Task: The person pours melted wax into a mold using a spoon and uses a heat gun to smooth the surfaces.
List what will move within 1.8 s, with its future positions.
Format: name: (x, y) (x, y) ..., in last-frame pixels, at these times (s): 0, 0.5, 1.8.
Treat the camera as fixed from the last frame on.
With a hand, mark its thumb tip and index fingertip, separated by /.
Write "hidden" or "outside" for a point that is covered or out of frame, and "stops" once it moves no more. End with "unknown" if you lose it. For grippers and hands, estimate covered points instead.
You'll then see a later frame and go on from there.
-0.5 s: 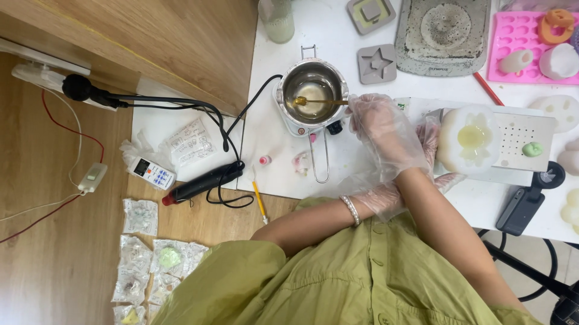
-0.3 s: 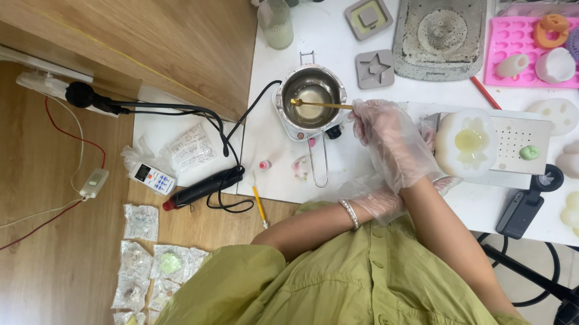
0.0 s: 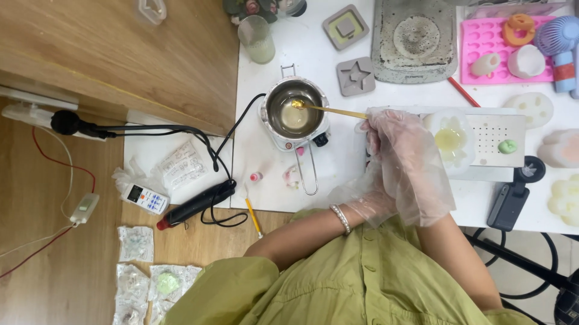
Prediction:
long-handled gold spoon: (337, 111) (475, 137) (500, 170)
left hand: (413, 190)/(407, 159) (437, 183)/(413, 133) (433, 185)/(416, 137)
right hand: (372, 115)/(366, 131) (524, 161)/(508, 174) (522, 210)/(508, 210)

